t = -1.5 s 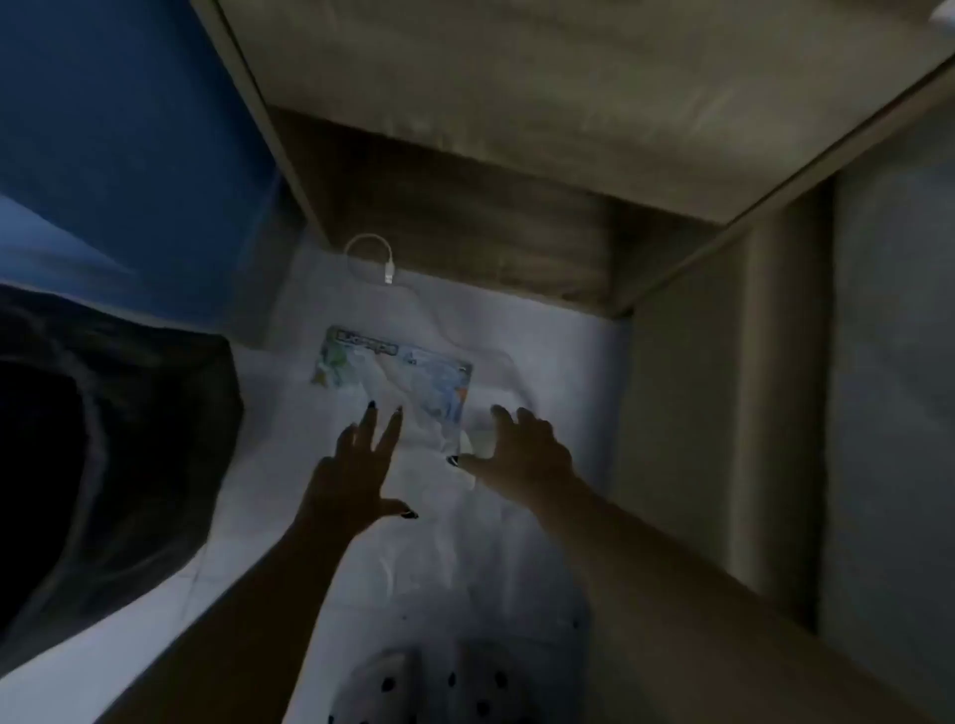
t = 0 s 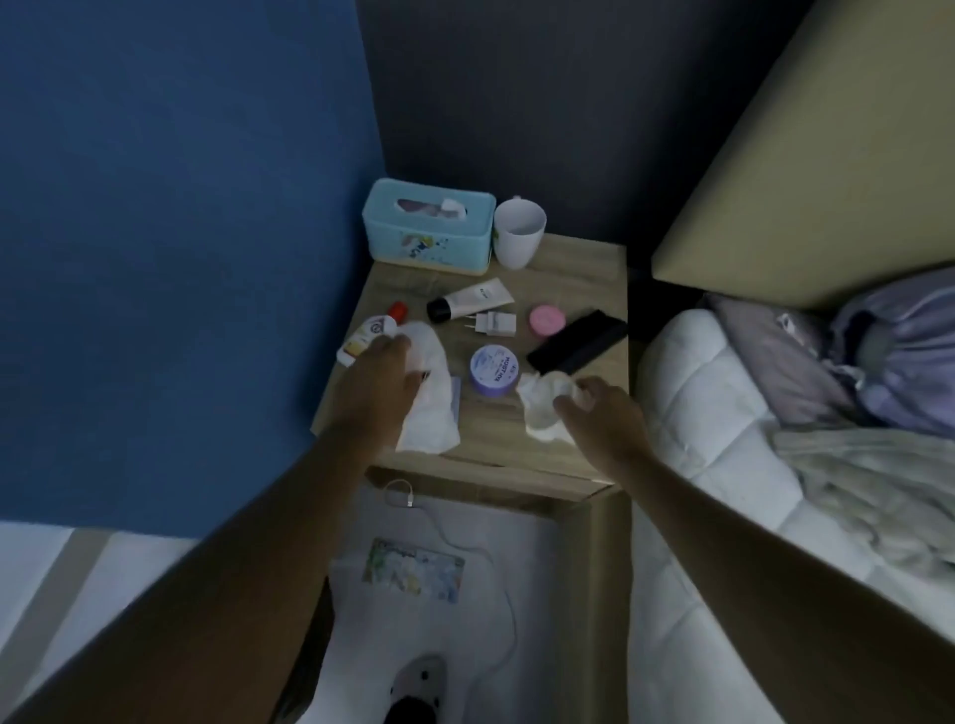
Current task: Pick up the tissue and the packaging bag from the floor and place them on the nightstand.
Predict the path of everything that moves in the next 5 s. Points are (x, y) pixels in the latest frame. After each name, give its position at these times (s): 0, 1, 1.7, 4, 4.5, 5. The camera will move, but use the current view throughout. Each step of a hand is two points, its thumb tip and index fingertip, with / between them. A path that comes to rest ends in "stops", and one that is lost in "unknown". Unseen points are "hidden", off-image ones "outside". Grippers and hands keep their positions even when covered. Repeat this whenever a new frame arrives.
crumpled white tissue: (428, 388) (452, 314) (458, 320) stops
white paper cup: (545, 406) (519, 306) (534, 282) stops
colorful scissors packaging bag: (413, 570) (413, 570) (413, 570) (403, 366) (397, 159) (407, 242)
white charging cable: (492, 564) (492, 564) (492, 564) (726, 385) (670, 181) (581, 272)
left hand: (421, 366)/(405, 338) (428, 323)/(401, 284) (422, 466)/(405, 412) (413, 347)/(384, 315) (425, 94)/(398, 100) (419, 191)/(403, 203)
right hand: (559, 398)/(572, 388) (528, 276)/(559, 275) (532, 440)/(558, 416) (810, 364)/(930, 424) (786, 24)/(822, 49) (598, 151)/(603, 174)

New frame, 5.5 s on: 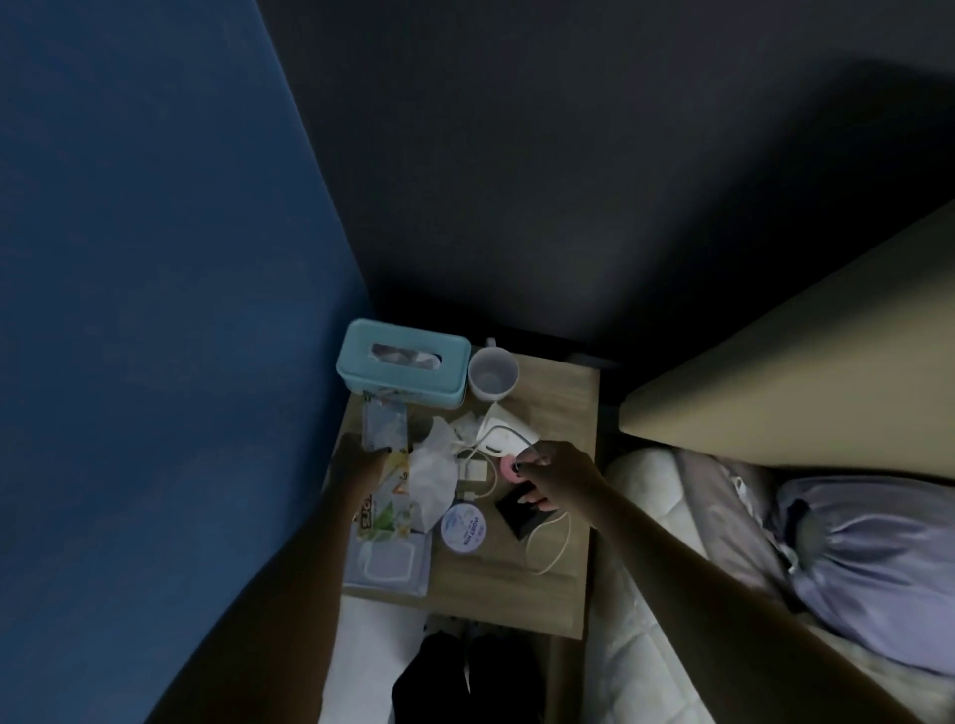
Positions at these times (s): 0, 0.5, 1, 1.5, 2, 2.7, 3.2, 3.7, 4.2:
crumpled white tissue: (431, 475) (431, 475) (431, 475) (431, 475) (431, 475) (431, 475) (437, 474) (431, 428) hidden
white charging cable: (530, 470) (598, 460) (600, 412) stops
left hand: (394, 447)/(365, 443) (395, 438)/(377, 436) (375, 459)/(386, 451) (350, 455)/(356, 462) (398, 489)/(400, 485) (493, 630)/(479, 615) (474, 556)/(437, 540) (457, 470)/(416, 441) (434, 476)/(434, 451)
right hand: (519, 467)/(516, 461) (503, 455)/(513, 392) (471, 459)/(469, 450) (453, 447)/(452, 443) (433, 467)/(426, 477) (557, 542)/(566, 557) (538, 466)/(529, 454) (493, 431)/(469, 431) (484, 437)/(492, 438)

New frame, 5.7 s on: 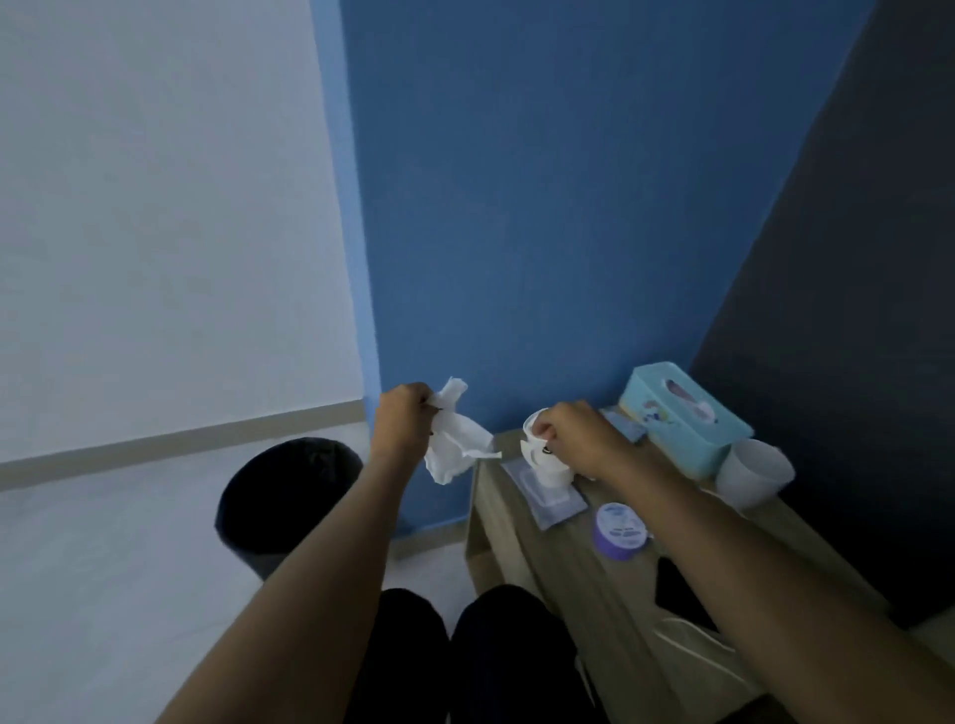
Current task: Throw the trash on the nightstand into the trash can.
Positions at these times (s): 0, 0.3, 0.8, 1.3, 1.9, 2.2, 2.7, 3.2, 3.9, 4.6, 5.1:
crumpled white tissue: (455, 437) (320, 494) (267, 519) (290, 531) stops
white paper cup: (545, 452) (401, 492) (314, 491) (318, 514) hidden hidden hidden hidden hidden hidden hidden
colorful scissors packaging bag: (622, 424) (622, 424) (622, 424) (622, 424) (622, 424) (622, 424) (590, 440) (590, 433) (457, 487) (317, 501) (313, 513)
left hand: (428, 408)/(430, 415) (271, 470)/(276, 475) (237, 493)/(240, 498) (269, 521)/(262, 504) (323, 474)/(326, 470) (444, 447)/(444, 446) (516, 446)/(517, 439) (508, 447)/(509, 436) (325, 461)/(323, 450) (221, 516)/(214, 520) (229, 517)/(215, 506)
right hand: (562, 445)/(549, 438) (411, 481)/(404, 484) (315, 482)/(303, 482) (327, 491)/(315, 487) (418, 476)/(405, 474) (545, 441)/(544, 429) (591, 441)/(633, 435) (601, 444)/(628, 428) (479, 468)/(482, 486) (322, 487)/(331, 487) (326, 491)/(333, 492)

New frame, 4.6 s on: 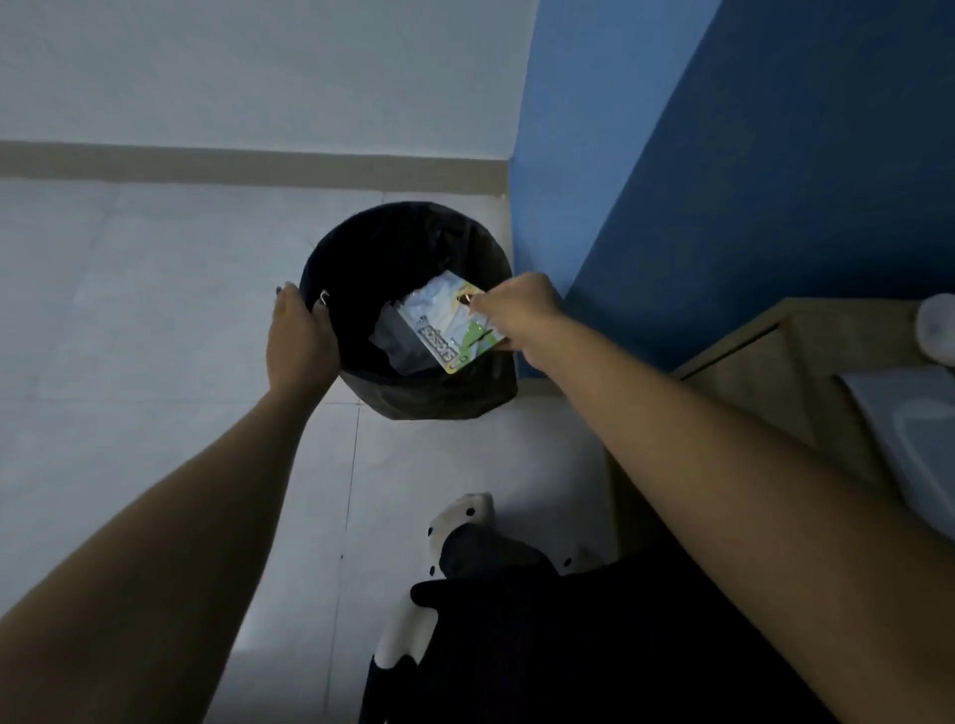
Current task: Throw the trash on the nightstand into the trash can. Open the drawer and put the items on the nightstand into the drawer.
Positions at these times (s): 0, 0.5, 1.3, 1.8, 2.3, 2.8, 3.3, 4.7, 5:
wooden nightstand drawer: (754, 381) (754, 381) (754, 381) (754, 381) (754, 381) (754, 381) (754, 381) (762, 636) (762, 639)
left hand: (312, 304)/(305, 306) (325, 304)/(308, 281) (338, 385)/(325, 368) (439, 560)/(448, 593) (866, 654)/(832, 586) (837, 539)/(823, 505) (779, 503)/(767, 460) (787, 513)/(767, 426) (717, 514)/(699, 426)
right hand: (465, 305)/(477, 306) (465, 307)/(473, 309) (601, 432)/(604, 437) outside outside outside outside outside outside

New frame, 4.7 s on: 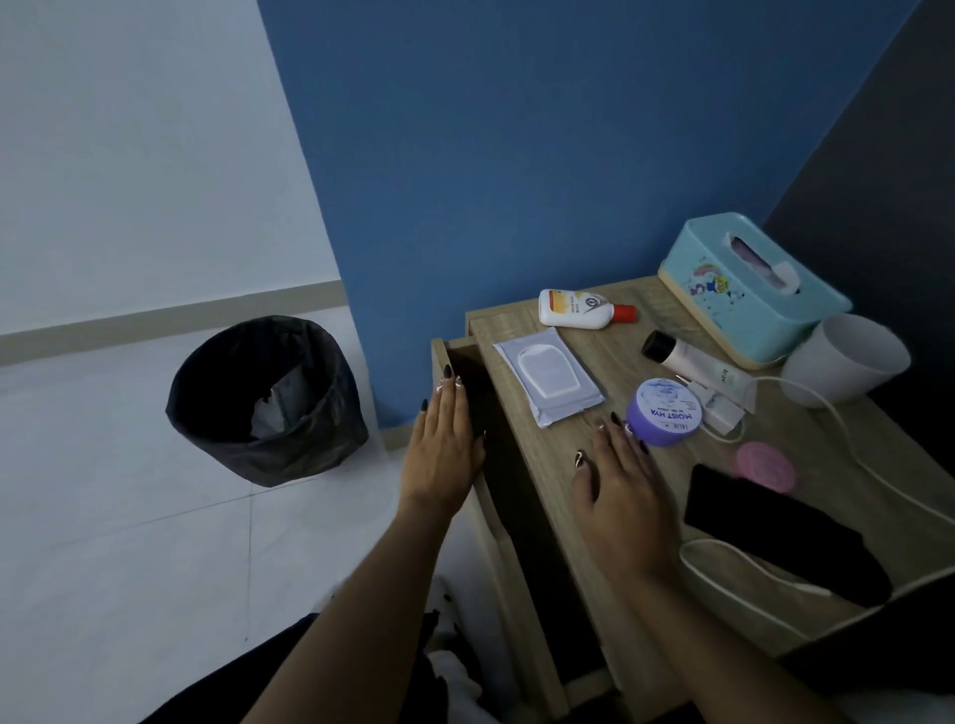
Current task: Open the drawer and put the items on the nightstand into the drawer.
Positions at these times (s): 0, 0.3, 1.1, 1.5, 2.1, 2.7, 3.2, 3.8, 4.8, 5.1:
wooden nightstand drawer: (510, 522) (502, 522) (473, 536) (469, 522) stops
lavender wet wipes pack: (548, 375) (548, 375) (548, 375) (548, 375) (540, 367) (432, 469) (419, 481) (405, 432) (410, 448) (410, 448)
left hand: (483, 429)/(457, 381) (439, 440)/(415, 391) (371, 460)/(345, 409) (375, 461)/(351, 413) (365, 414)/(354, 375) (364, 417)/(353, 377) (362, 421)/(354, 380) (366, 422)/(357, 382) (373, 426)/(358, 381) (374, 426)/(358, 382)
right hand: (587, 465)/(599, 432) (587, 464)/(598, 430) (583, 468)/(595, 439) (568, 472)/(572, 443) (531, 397)/(557, 352) (414, 502)/(437, 445) (413, 505)/(425, 471) (391, 476)/(409, 424) (635, 418)/(669, 374) (630, 412)/(673, 375)

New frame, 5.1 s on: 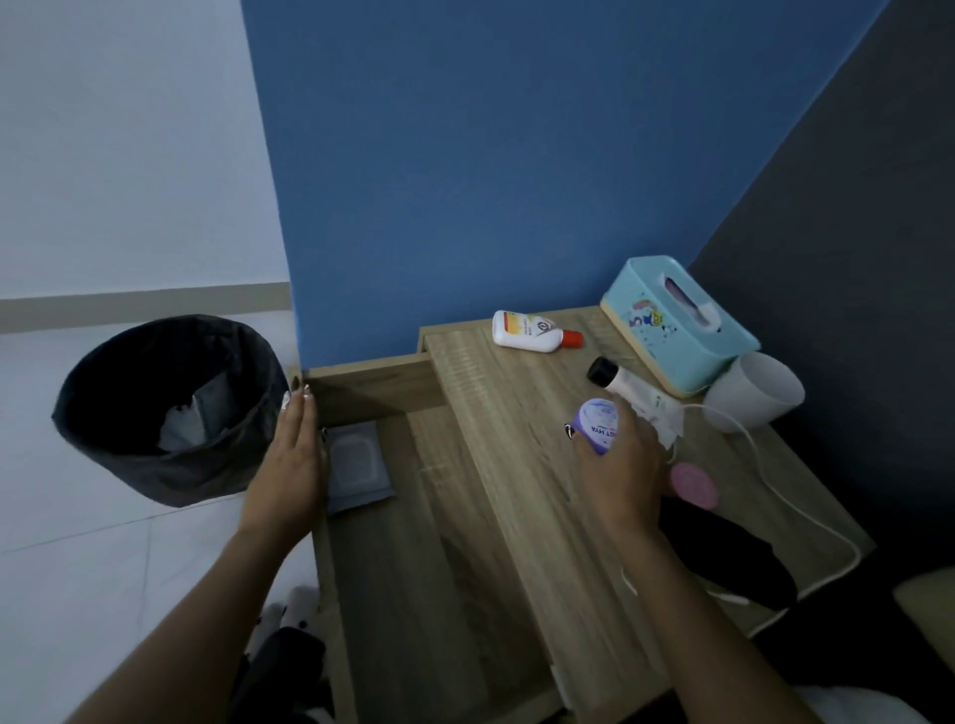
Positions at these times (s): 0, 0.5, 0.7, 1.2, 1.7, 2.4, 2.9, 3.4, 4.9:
purple cream jar: (598, 424) (415, 388) (386, 422) (403, 431) stops
small round pink case: (692, 485) (692, 485) (692, 485) (692, 485) (692, 485) (692, 485) (685, 477) (677, 469) (413, 469)
right hand: (579, 432)/(618, 398) (391, 406)/(421, 356) (366, 441)/(392, 394) (390, 453)/(410, 412) (376, 440)/(406, 401) (445, 413)/(456, 383) (631, 458)/(647, 433) (666, 478)/(685, 472) (403, 477)/(413, 473)

